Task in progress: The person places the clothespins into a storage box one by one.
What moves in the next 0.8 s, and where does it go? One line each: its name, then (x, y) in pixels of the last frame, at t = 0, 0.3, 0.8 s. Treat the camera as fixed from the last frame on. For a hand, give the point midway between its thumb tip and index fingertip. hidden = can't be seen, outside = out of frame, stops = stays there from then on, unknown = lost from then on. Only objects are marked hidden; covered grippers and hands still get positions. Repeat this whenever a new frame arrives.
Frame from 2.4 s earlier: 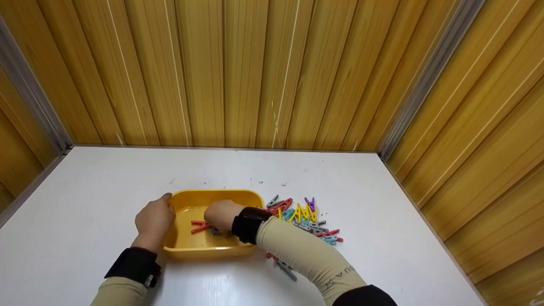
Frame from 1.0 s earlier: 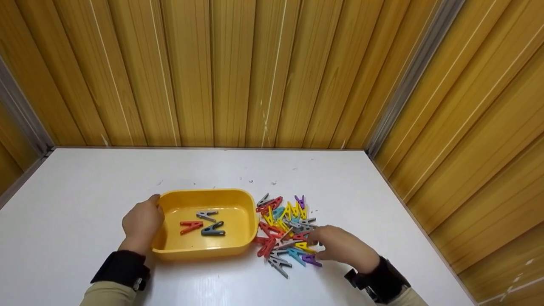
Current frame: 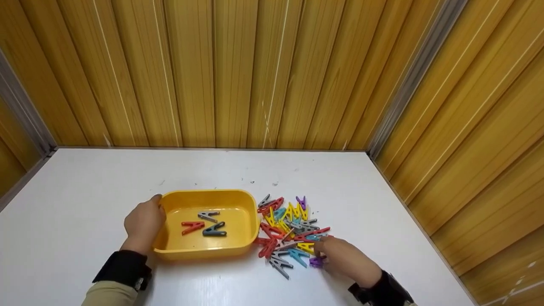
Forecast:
purple clothespin: (317, 262) (317, 238) hidden
right hand: (324, 266) (323, 244) unknown

